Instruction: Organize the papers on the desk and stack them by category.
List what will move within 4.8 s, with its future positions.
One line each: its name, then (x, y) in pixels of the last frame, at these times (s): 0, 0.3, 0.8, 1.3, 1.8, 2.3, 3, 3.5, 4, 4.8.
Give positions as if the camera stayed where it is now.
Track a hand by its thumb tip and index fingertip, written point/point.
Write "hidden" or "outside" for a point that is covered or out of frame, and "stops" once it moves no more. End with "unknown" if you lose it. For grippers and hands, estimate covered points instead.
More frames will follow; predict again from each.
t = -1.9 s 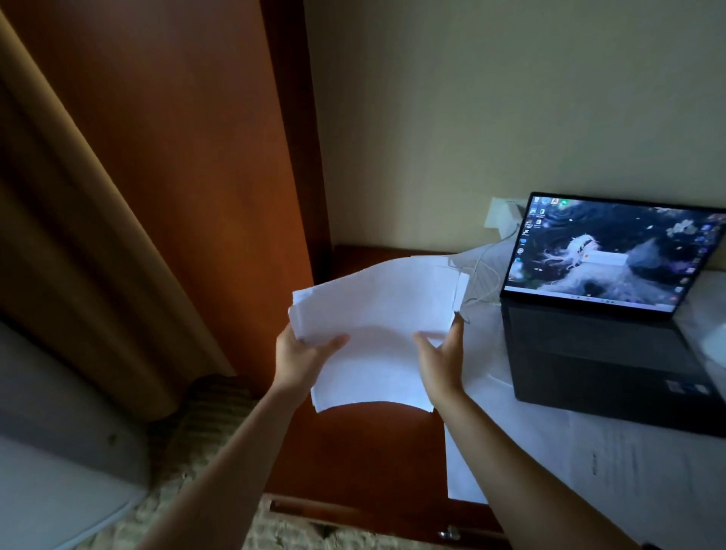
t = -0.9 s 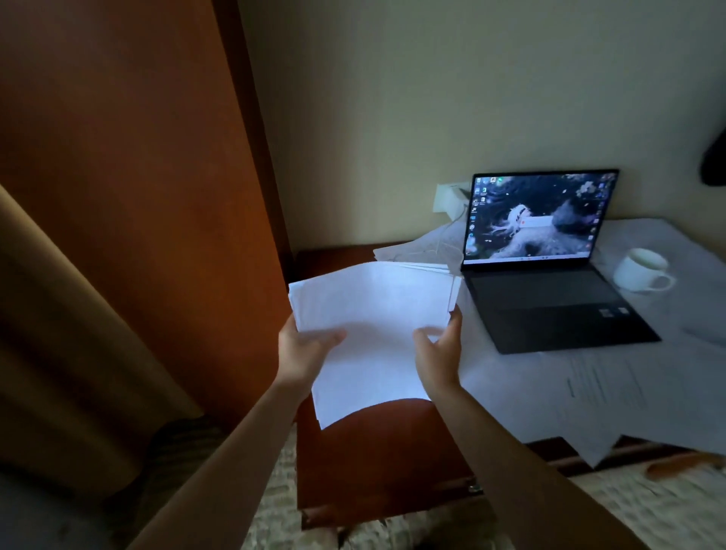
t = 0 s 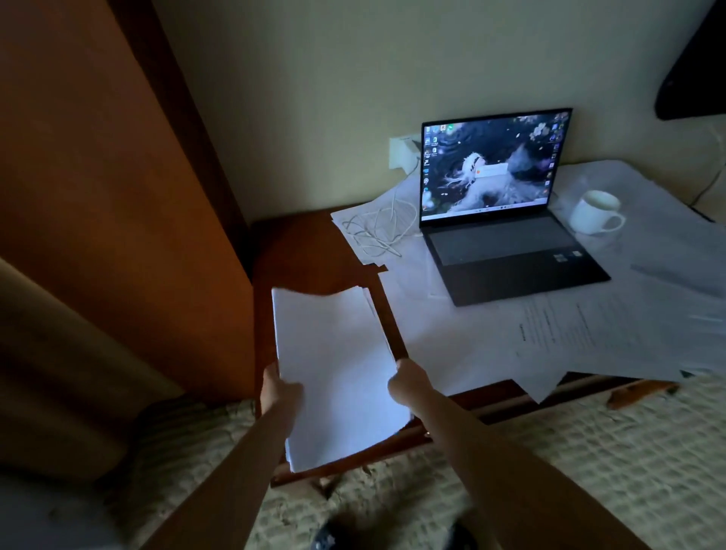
stack of blank white paper: (337, 374) (328, 351) (319, 349) (340, 349) stops
white sheet with two drawn circles: (437, 329) (437, 329) (437, 329) (439, 317) (462, 356) (427, 368) (373, 355) (352, 334) hidden hidden
bundle of printed white papers: hidden hidden hidden hidden hidden hidden (432, 333) (419, 371) (455, 389) (398, 390)
white sheet with printed text: (573, 327) (573, 327) (573, 327) (573, 327) (573, 327) (573, 327) (573, 327) (542, 365) (572, 345) (476, 350)
left hand: (302, 388)/(292, 369) (290, 384)/(282, 352) (302, 386)/(300, 357) (389, 373)/(398, 369) (425, 381)/(417, 366) (387, 394)/(374, 385) (375, 386)/(371, 388) (385, 376)/(377, 379) (418, 409)/(421, 415) (378, 401)/(367, 394)
right hand: (400, 375)/(400, 356) (387, 365)/(387, 336) (387, 375)/(396, 349) (446, 356)/(442, 342) (451, 349)/(449, 372) (487, 372)/(481, 343) (419, 369)/(414, 375) (460, 401)/(460, 347) (503, 335)/(487, 322) (417, 397)/(428, 359)

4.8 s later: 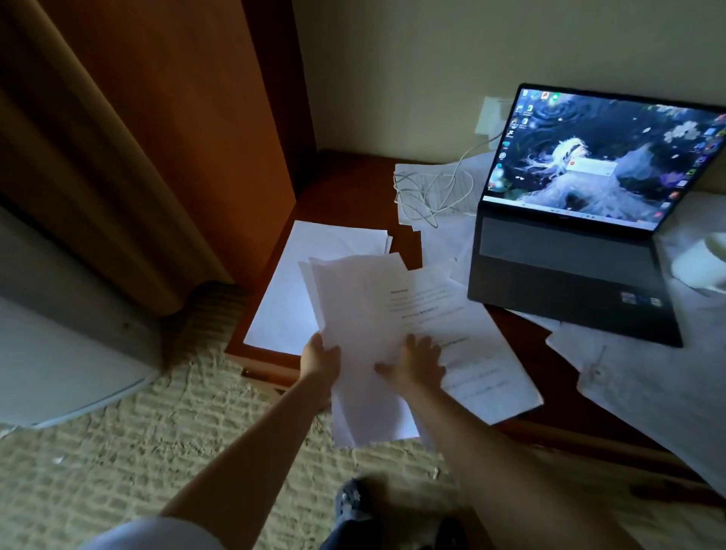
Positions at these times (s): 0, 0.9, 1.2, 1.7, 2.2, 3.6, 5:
white sheet with two drawn circles: hidden (332, 343) (323, 308) (285, 310) (257, 313) hidden hidden
bundle of printed white papers: (363, 346) (374, 275) (347, 290) (355, 193) (294, 337) (348, 349) (461, 243)
white sheet with printed text: (459, 346) (455, 346) (455, 346) (455, 346) (455, 346) (346, 338) (461, 243)
left hand: (337, 345)/(336, 336) (286, 336)/(290, 328) (304, 329)/(284, 319) (256, 332)/(243, 311) (264, 331)/(269, 324) (290, 296)/(300, 318) (423, 250)/(416, 244)
right hand: (379, 361)/(412, 335) (399, 319)/(400, 303) (366, 306)/(359, 314) (365, 289)/(360, 262) (310, 315)/(307, 334) (362, 326)/(373, 322) (505, 262)/(527, 237)

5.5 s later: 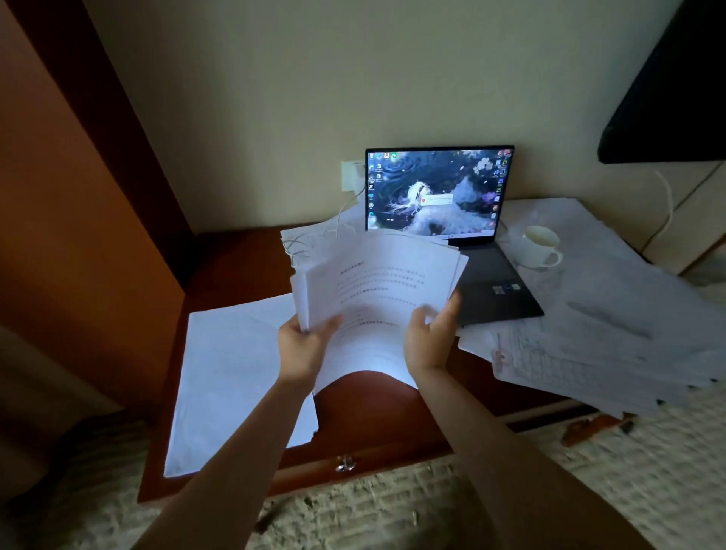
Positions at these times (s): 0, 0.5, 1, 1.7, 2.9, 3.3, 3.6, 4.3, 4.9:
bundle of printed white papers: (374, 306) (403, 313) (457, 340) (485, 428) (543, 442) (544, 434) (540, 436) (510, 467) (515, 447)
white sheet with printed text: (374, 306) (394, 313) (443, 341) (489, 428) (545, 442) (545, 434) (539, 436) hidden hidden
printed form with red stamp: (556, 369) (556, 369) (556, 369) (534, 363) (523, 356) (531, 357) (544, 354) (499, 408) (485, 441)
left hand: (341, 313)/(329, 305) (387, 339)/(375, 333) (433, 351)/(442, 362) (461, 460)/(453, 444) (534, 478)/(532, 461) (526, 443)/(524, 441) (521, 448)/(519, 445) (494, 470)/(500, 451) (499, 467)/(498, 455)
right hand: (423, 310)/(452, 287) (452, 338)/(466, 313) (504, 343)/(492, 337) (563, 385)/(576, 386) (557, 400)/(551, 369) (588, 379)/(567, 378) (592, 371)/(565, 370) (545, 459)/(526, 450) (550, 412)/(537, 387)

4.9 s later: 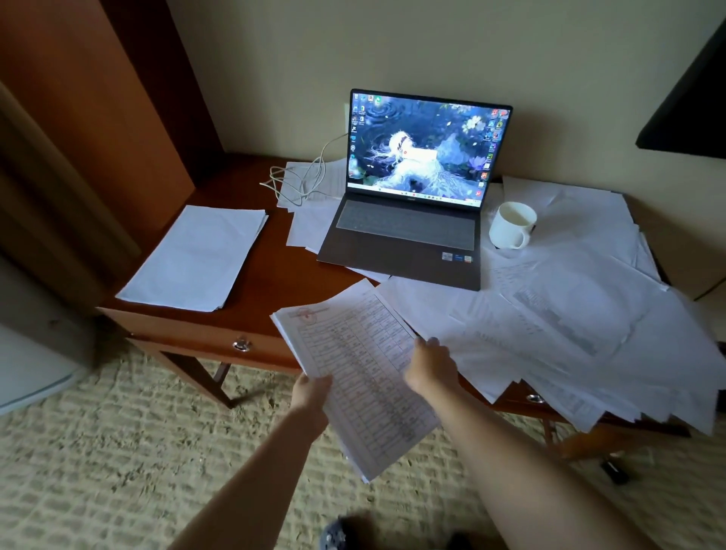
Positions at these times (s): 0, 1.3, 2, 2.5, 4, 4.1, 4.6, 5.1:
bundle of printed white papers: (357, 374) (389, 381) (367, 374) (388, 379) (505, 355) (509, 355) (499, 356) (484, 377)
plain white sheet: (448, 323) (461, 323) (432, 361) (402, 364) hidden hidden hidden hidden
white sheet with torn edge: (573, 297) (573, 297) (573, 297) (573, 297) (573, 297) (573, 297) (582, 292) (511, 291)
left hand: (333, 382)/(338, 374) (364, 397)/(366, 380) (361, 373)/(366, 366) (358, 349)/(370, 357) (495, 374)/(474, 361) (494, 375)/(475, 358) (468, 368)/(454, 349) (467, 375)/(459, 367)
right hand: (412, 363)/(417, 342) (448, 353)/(446, 350) (419, 430)/(410, 423) (377, 405)/(383, 416) (558, 337)/(579, 357) (563, 345)/(573, 367) (572, 340)/(563, 318) (540, 366)/(517, 355)

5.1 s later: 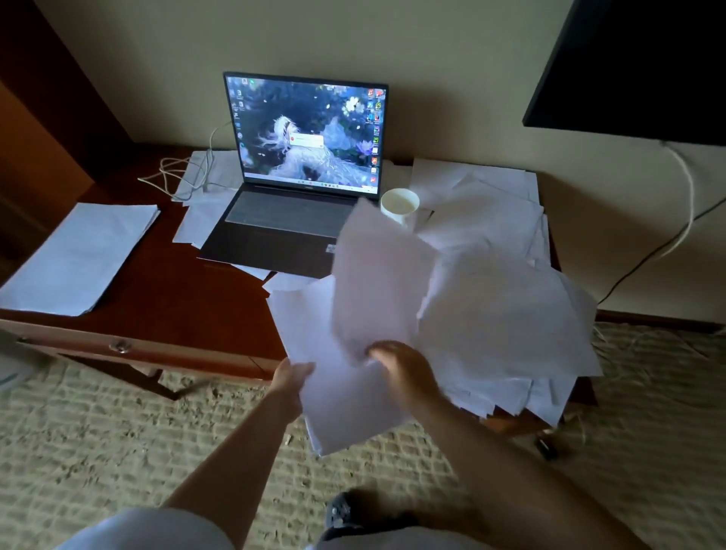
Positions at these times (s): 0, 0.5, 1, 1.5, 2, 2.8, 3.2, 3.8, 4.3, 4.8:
bundle of printed white papers: (340, 374) (341, 357) (352, 362) (379, 411) (372, 373) (369, 370) (362, 376) (349, 366) (352, 352) (369, 347)
white sheet with torn edge: (383, 284) (349, 342) (354, 357) hidden hidden hidden hidden hidden hidden hidden
plain white sheet: (510, 318) (510, 318) (504, 327) (408, 315) (370, 360) (367, 363) (363, 370) (354, 357) (353, 343) (369, 340)
white sheet with handwriting: hidden (455, 274) (455, 274) (455, 274) (455, 274) (455, 274) (455, 274) (448, 282) (442, 281) (501, 276)
left hand: (317, 374)/(319, 365) (320, 348)/(323, 354) (314, 371)/(317, 361) (354, 385)/(356, 383) (320, 342)/(345, 354) (350, 355)/(346, 357) (323, 364)/(323, 360) (310, 366)/(304, 360) (314, 346)/(308, 341) (332, 350)/(329, 337)
right hand: (383, 364)/(369, 352) (396, 393)/(388, 409) (428, 375)/(457, 345) (413, 378)/(392, 379) (448, 393)/(442, 410) (416, 358)/(412, 327) (435, 346)/(446, 316) (421, 341)/(408, 315) (427, 363)/(421, 342) (475, 297)/(467, 294)

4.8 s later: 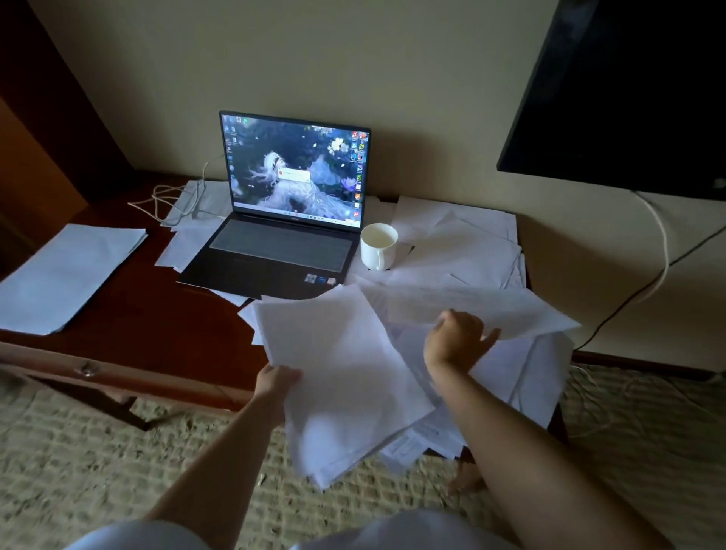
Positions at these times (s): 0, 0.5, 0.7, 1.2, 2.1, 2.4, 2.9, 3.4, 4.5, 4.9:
bundle of printed white papers: (338, 380) (338, 412) (346, 403) (363, 386) (379, 395) (370, 401) (371, 411) (380, 409) (411, 284) (416, 282)
white sheet with handwriting: (471, 312) (378, 350) (381, 353) (370, 379) (382, 387) (371, 392) (361, 399) hidden hidden hidden
plain white sheet: (484, 361) (484, 361) (484, 361) (484, 361) (486, 341) (511, 333) (431, 340) (386, 407) (418, 284) (424, 281)
left hand: (299, 381)/(298, 367) (283, 346)/(309, 359) (308, 378)/(310, 369) (328, 368)/(325, 372) (336, 386)/(339, 378) (320, 388)/(323, 381) (331, 372)/(329, 379) (346, 402)/(344, 385) (354, 204)/(348, 208) (342, 223)/(335, 211)
right hand: (446, 332)/(439, 329) (420, 379)/(403, 382) (432, 374)/(427, 372) (420, 373)/(417, 352) (502, 374)/(498, 378) (553, 373)/(553, 367) (466, 375)/(455, 362) (425, 393)/(437, 397) (477, 228)/(504, 210) (479, 203)/(487, 217)

